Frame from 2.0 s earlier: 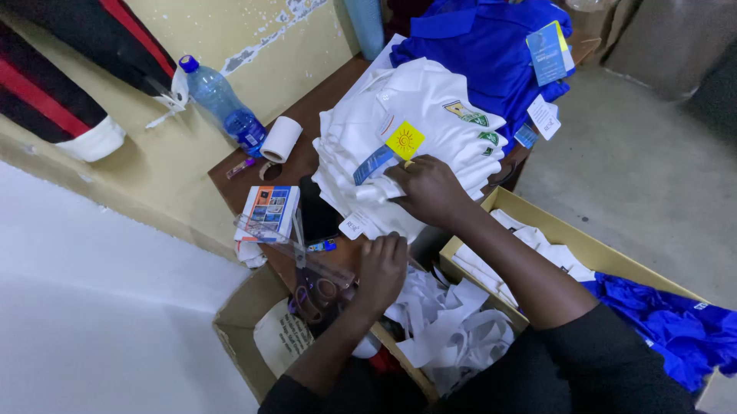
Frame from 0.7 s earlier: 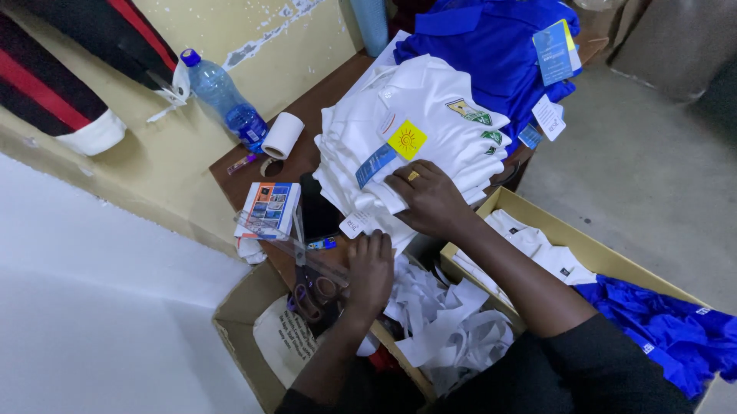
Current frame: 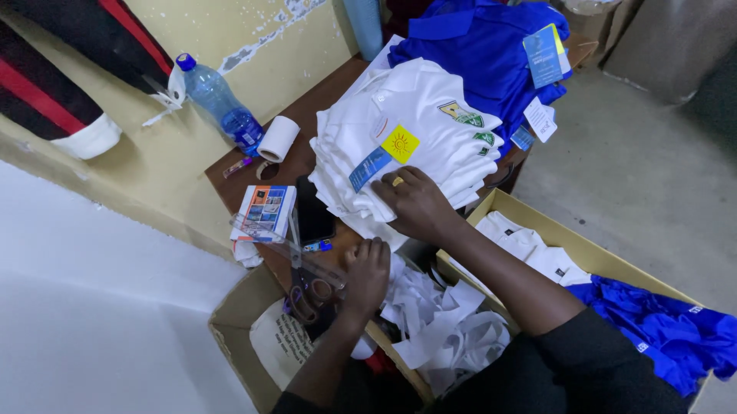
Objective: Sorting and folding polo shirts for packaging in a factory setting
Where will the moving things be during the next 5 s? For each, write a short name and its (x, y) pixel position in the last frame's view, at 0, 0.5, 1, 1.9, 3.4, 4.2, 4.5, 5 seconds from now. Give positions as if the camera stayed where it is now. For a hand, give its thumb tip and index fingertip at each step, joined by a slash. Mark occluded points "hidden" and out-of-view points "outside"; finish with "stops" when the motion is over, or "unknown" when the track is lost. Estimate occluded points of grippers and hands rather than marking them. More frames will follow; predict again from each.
stack of folded white polo shirts: (403, 144) (406, 146) (415, 150) (468, 128) stops
left hand: (389, 258)/(384, 245) (385, 244)/(377, 240) (379, 237)/(378, 240) (528, 143)/(508, 148) (485, 86)/(479, 82) (486, 76)/(482, 73) (488, 136)/(479, 114) (483, 93)/(478, 91)
right hand: (386, 206)/(371, 183) (387, 216)/(374, 194) (384, 228)/(367, 200) (411, 203)/(417, 173) (505, 76)/(503, 71) (498, 110)/(505, 68) (494, 64)/(505, 60) (486, 97)/(502, 70)

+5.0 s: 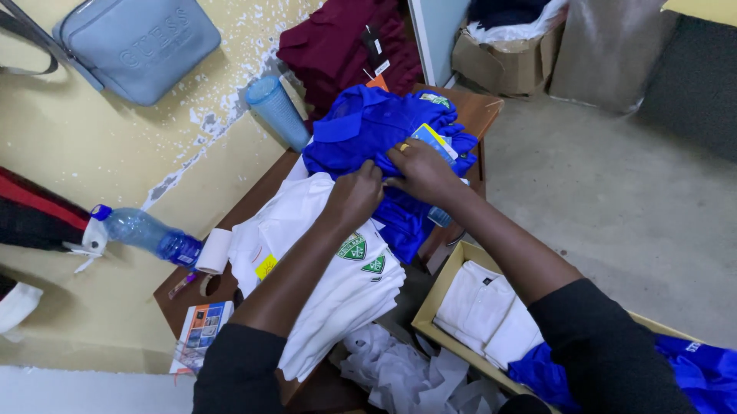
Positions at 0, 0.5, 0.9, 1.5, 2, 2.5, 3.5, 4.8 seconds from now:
left hand: (380, 185)/(376, 182) (414, 207)/(408, 205) (396, 175)/(389, 171) (390, 189)/(386, 187) (390, 185)/(386, 185) (407, 243)/(392, 233) (406, 226)/(394, 199) (389, 197)/(392, 185)
right hand: (382, 189)/(391, 162) (380, 172)/(389, 154) (399, 201)/(392, 159) (401, 181)/(389, 157) (415, 235)/(418, 220) (394, 181)/(398, 180) (398, 205)/(398, 198) (404, 244)/(395, 239)

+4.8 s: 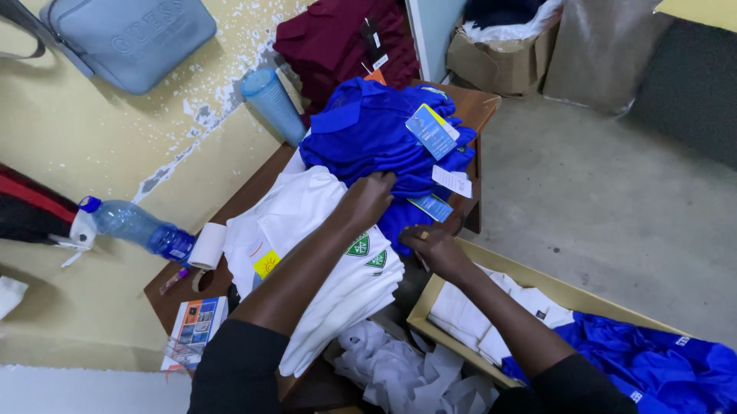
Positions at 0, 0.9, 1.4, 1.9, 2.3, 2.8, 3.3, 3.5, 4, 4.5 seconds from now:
left hand: (390, 197)/(392, 185) (387, 200)/(392, 185) (395, 198)/(394, 181) (388, 190)/(398, 175) (396, 200)/(396, 187) (390, 184)/(400, 177) (390, 180)/(400, 175) (391, 186)/(405, 178) (388, 182)/(395, 182) (385, 171)/(385, 176)
right hand: (405, 245)/(396, 240) (406, 252)/(404, 232) (394, 206)/(394, 199) (413, 232)/(410, 229) (406, 205)/(402, 203) (423, 228)/(417, 225) (404, 206)/(401, 203) (409, 217)/(407, 216) (420, 207)/(416, 207) (390, 204)/(387, 203)

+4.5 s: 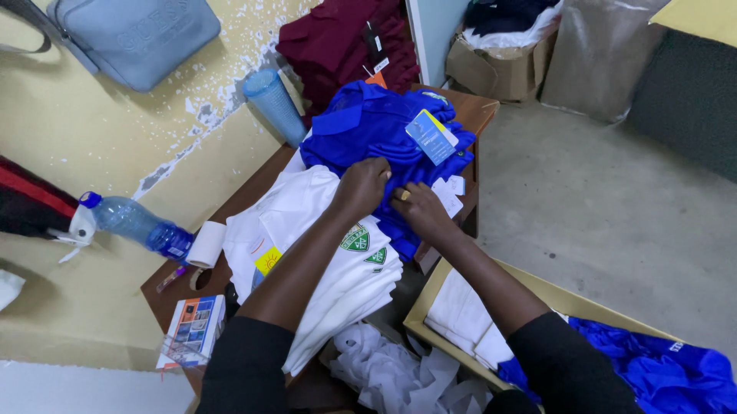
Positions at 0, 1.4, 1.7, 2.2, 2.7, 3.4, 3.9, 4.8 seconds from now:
stack of folded white polo shirts: (313, 262) (313, 262) (313, 262) (313, 262) (299, 271) (286, 277) (291, 271) (288, 270)
stack of folded blue polo shirts: (387, 145) (386, 144) (384, 143) (385, 142) (377, 157) stops
left hand: (387, 172)/(388, 176) (387, 173)/(383, 178) (388, 176)/(383, 178) (390, 168)/(386, 171) (289, 347)/(282, 331) (261, 336)/(258, 326) (255, 337)/(256, 331) (280, 343)/(273, 333)
right hand: (392, 205)/(389, 204) (407, 172)/(403, 170) (414, 181)/(409, 185) (409, 185)/(401, 173) (323, 316)/(314, 309) (268, 348)/(277, 314) (277, 329)/(279, 300) (283, 309)/(286, 278)

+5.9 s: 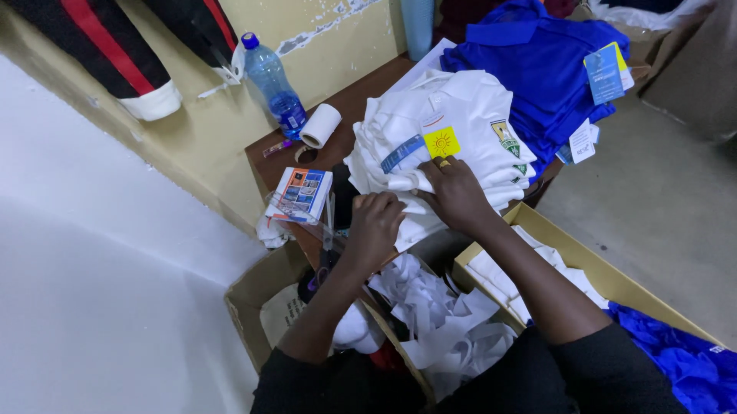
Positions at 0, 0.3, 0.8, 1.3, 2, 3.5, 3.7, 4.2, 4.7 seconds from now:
stack of folded white polo shirts: (439, 149) (440, 150) (441, 153) (440, 153) (442, 152) (443, 150) (447, 151) (498, 192) (498, 192)
left hand: (408, 211)/(404, 205) (413, 197)/(412, 188) (413, 227)/(407, 220) (415, 208)/(414, 201) (416, 228)/(407, 219) (421, 250)/(412, 242) (422, 235)/(417, 230) (576, 269)/(570, 270) outside
right hand: (414, 191)/(420, 168) (410, 203)/(420, 174) (416, 194)/(423, 176) (415, 215)/(419, 178) (417, 213)/(421, 183) (411, 212)/(417, 187) (415, 223)/(420, 185) outside/(599, 390) outside

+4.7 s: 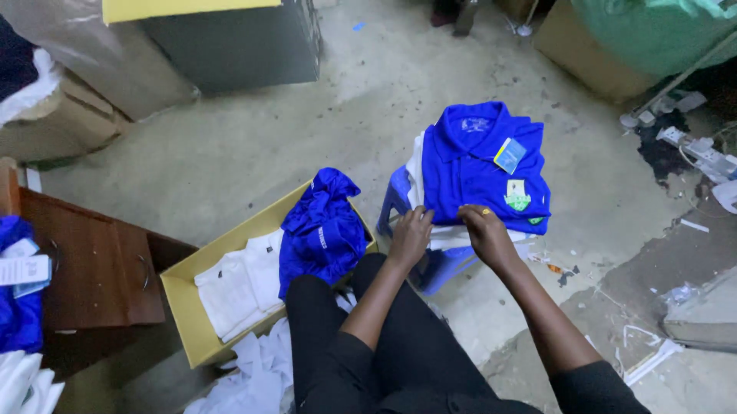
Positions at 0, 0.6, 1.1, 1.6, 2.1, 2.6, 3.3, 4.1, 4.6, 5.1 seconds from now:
stack of blue and white polo shirts: (481, 175) (489, 165) (487, 163) (486, 159) (487, 159) (485, 165) (487, 162) (488, 161) (490, 164) (494, 163)
left hand: (432, 227)/(434, 213) (431, 220)/(429, 218) (447, 221)/(441, 207) (444, 205)/(445, 200) (437, 207)/(435, 205) (433, 235)/(435, 226) (448, 201)/(448, 197) (446, 213)/(440, 215) (438, 223)/(436, 215) (439, 208)/(437, 212)
right hand: (465, 219)/(456, 214) (453, 200)/(446, 196) (461, 187)/(462, 185) (451, 209)/(449, 191) (441, 217)/(446, 190) (453, 200)/(457, 187) (439, 227)/(453, 192) (444, 219)/(452, 186) (450, 207)/(463, 187) (442, 220)/(455, 184)

